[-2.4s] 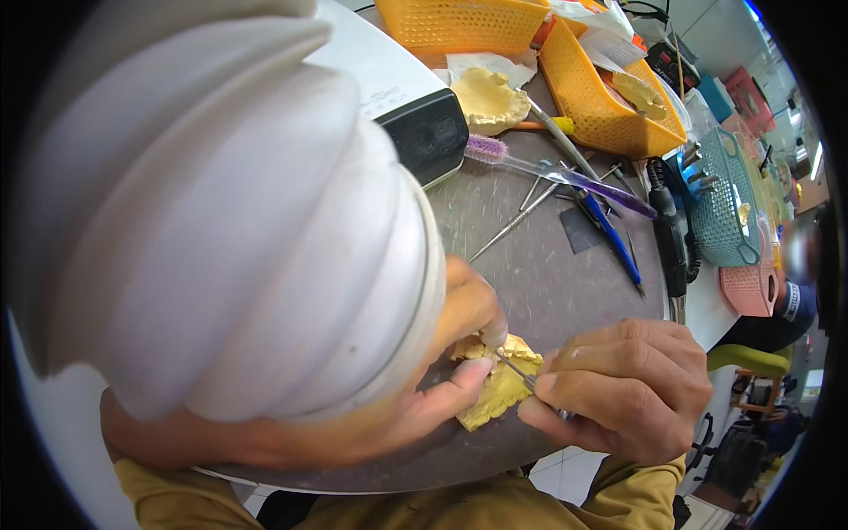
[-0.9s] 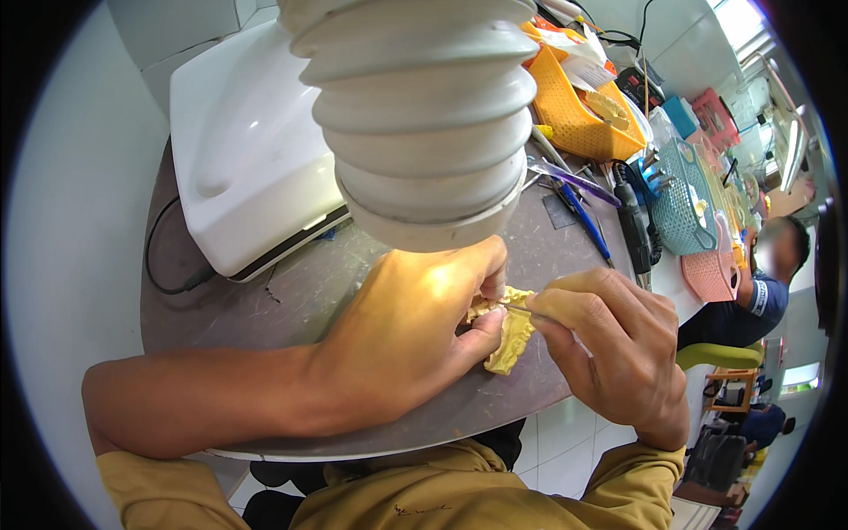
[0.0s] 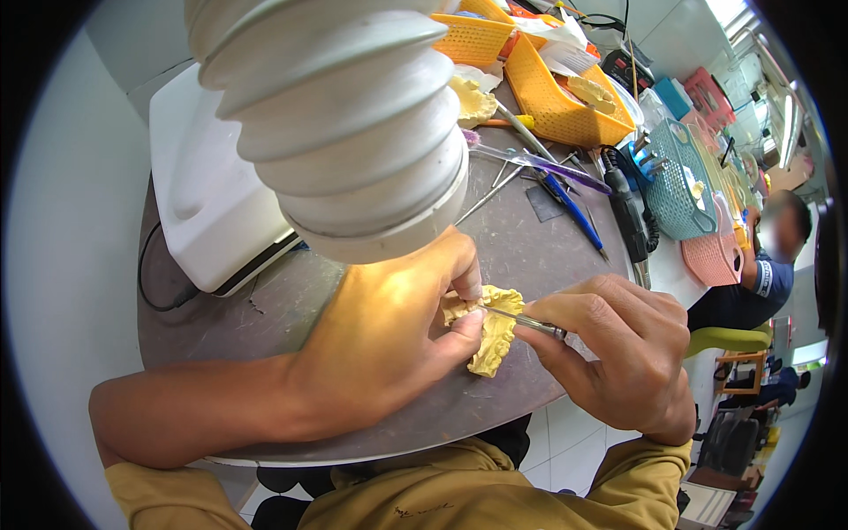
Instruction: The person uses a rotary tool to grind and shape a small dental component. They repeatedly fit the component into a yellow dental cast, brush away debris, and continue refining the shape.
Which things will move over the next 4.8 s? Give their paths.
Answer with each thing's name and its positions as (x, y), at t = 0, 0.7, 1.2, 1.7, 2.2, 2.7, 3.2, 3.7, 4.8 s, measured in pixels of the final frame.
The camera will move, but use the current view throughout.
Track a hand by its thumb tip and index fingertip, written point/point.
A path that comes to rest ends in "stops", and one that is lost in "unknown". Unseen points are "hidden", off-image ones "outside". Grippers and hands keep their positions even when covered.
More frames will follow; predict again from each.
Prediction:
small metal screwdriver: (526, 321) (509, 327) (539, 340) (541, 363) (543, 356) (536, 355) (537, 350) (534, 351) hidden
small dental crown: (476, 306) (485, 336) (491, 358) (491, 369) (495, 371) (491, 370) (491, 366) (490, 366) (491, 374)
left hand: (467, 313)/(461, 295) (455, 356)/(502, 291) (468, 372)/(510, 312) (472, 379)/(503, 353) (467, 372)/(493, 359) (460, 367)/(495, 349) (473, 376)/(489, 354) (468, 371)/(490, 351) (468, 378)/(495, 337)
right hand: (533, 328)/(547, 312) (524, 341)/(532, 322) (512, 384)/(538, 317) (511, 391)/(571, 358) (511, 384)/(567, 352) (504, 383)/(558, 349) (503, 377)/(557, 344) (506, 377)/(551, 344) (538, 397)/(534, 361)

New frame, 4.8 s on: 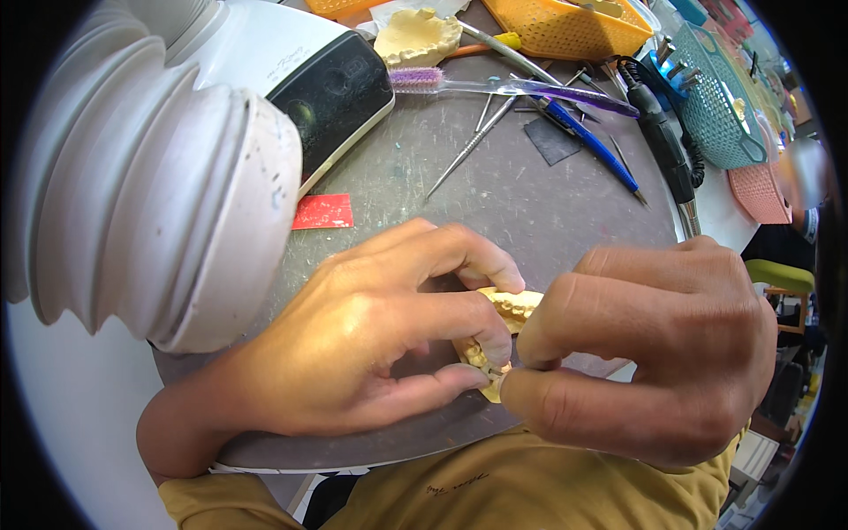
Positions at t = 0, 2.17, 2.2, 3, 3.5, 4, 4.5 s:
yellow dental cast: (504, 315) (510, 346) (508, 347) (502, 344) (508, 346) stops
small metal screwdriver: hidden (536, 346) (534, 346) (527, 349) (530, 350) (534, 349) (582, 336)
small dental crown: (493, 374) (480, 326) (480, 326) (474, 325) (480, 328) stops
left hand: (468, 378)/(495, 328) (470, 335)/(458, 322) (470, 335)/(457, 321) (465, 335)/(453, 322) (472, 336)/(454, 324) stops
right hand: (542, 412)/(533, 373) (517, 366)/(549, 327) (514, 366)/(553, 326) (553, 360)/(556, 345) (551, 358)/(560, 342) (528, 384)/(586, 333) (554, 327)/(593, 310)

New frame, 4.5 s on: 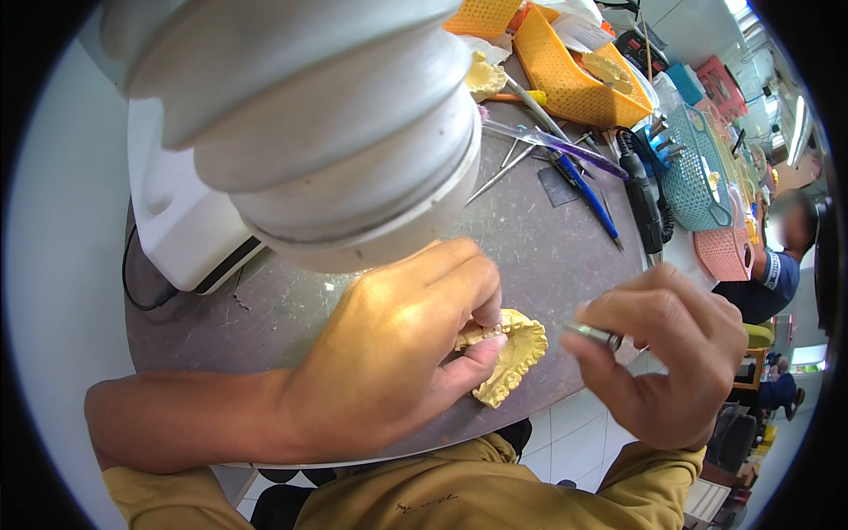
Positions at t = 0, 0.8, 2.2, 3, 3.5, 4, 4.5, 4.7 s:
yellow dental cast: (514, 348) (510, 323) (520, 182) (522, 274) (509, 305) (509, 318) (512, 308) (498, 311)
small metal screwdriver: (590, 334) (566, 263) (566, 263) (557, 259) (553, 257) (500, 340) (652, 293) (646, 334)
small dental crown: (492, 331) (472, 316) hidden hidden (483, 285) stops
left hand: (480, 342)/(468, 325) (449, 337)/(465, 303) (453, 210)/(456, 218) (431, 262)/(474, 240) (408, 295)/(468, 264) (476, 321)/(510, 286) (471, 307)/(496, 264) (464, 324)/(478, 268)
right hand: (559, 333)/(594, 319) (503, 355)/(532, 304) (606, 244)/(670, 167) (541, 336)/(552, 275) (577, 274)/(587, 258) (524, 347)/(549, 326) (670, 327)/(683, 278) (648, 350)/(674, 328)

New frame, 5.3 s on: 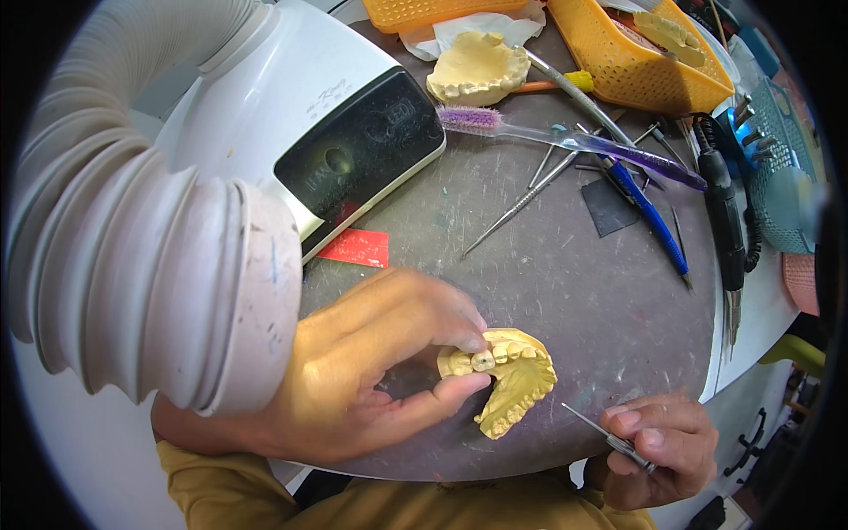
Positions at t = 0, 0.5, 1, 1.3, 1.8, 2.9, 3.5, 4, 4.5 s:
small metal screwdriver: (613, 440) (574, 401) (547, 376) (536, 392) (542, 382) (637, 302) (611, 314) stops
small dental crown: (482, 359) (495, 350) (499, 349) (499, 349) (500, 350) (501, 343) (495, 340) (424, 259) (436, 259)
left hand: (470, 382)/(471, 345) (494, 364)/(480, 345) (497, 355)/(481, 338) (500, 356)/(484, 339) (502, 355)/(479, 342) (487, 353)/(479, 337) (476, 343)/(472, 340) (420, 274)/(423, 238) (431, 289)/(440, 238)
right hand: (590, 467)/(634, 432) (552, 419)/(601, 386) (543, 377)/(573, 358) (525, 395)/(559, 369) (494, 424)/(585, 343) (646, 315)/(659, 305) (508, 421)/(570, 331) (555, 383)/(668, 277) (713, 271)/(739, 287)

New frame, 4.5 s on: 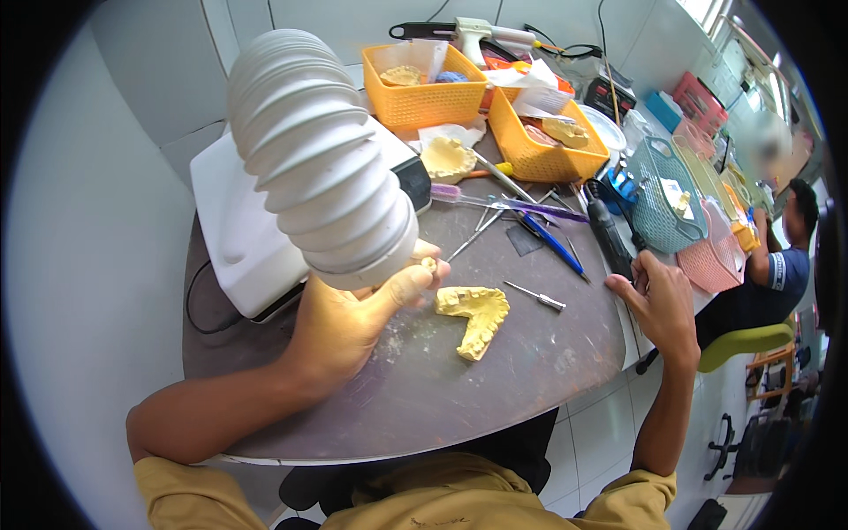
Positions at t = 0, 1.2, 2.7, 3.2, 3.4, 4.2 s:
small dental crown: (428, 264) (447, 299) (442, 294) (448, 293) (443, 297) (440, 296)
black rotary handpiece: (611, 241) (572, 279) (565, 270) (568, 264) (563, 264) (562, 285)
left hand: (428, 279)/(429, 253) (400, 312)/(403, 297) (423, 305)/(426, 287) (426, 306)/(433, 288) stops
right hand: (612, 277)/(638, 284) (484, 307)/(502, 270) (474, 300)/(480, 278) (478, 309)/(499, 277) (470, 311)/(490, 283) (478, 317)/(488, 287)

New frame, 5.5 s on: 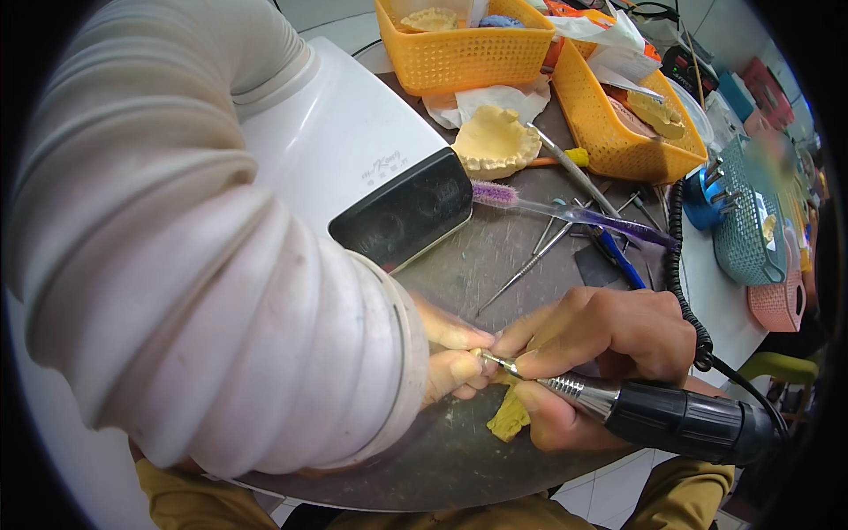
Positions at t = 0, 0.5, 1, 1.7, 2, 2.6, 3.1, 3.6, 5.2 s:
small dental crown: (477, 354) (480, 357) (472, 360) (470, 359) (469, 357) (473, 364) (476, 363) (476, 364) (466, 321)
black rotary handpiece: (641, 412) (659, 421) (639, 426) (640, 420) (641, 419) (642, 423) (655, 428) (644, 433) (723, 291)
left hand: (457, 374)/(471, 351) (450, 379)/(466, 354) (449, 380)/(464, 360) (435, 379)/(454, 363) (432, 375)/(451, 360) (453, 380)/(467, 358) (437, 374)/(453, 359) (445, 382)/(465, 364) (459, 342)/(460, 300)
right hand: (514, 404)/(538, 369) (523, 417)/(554, 380) (509, 407)/(529, 378) (518, 405)/(535, 374) (515, 405)/(534, 374) (518, 406)/(535, 379) (522, 420)/(559, 383) (516, 428)/(547, 385) (692, 347)/(707, 327)

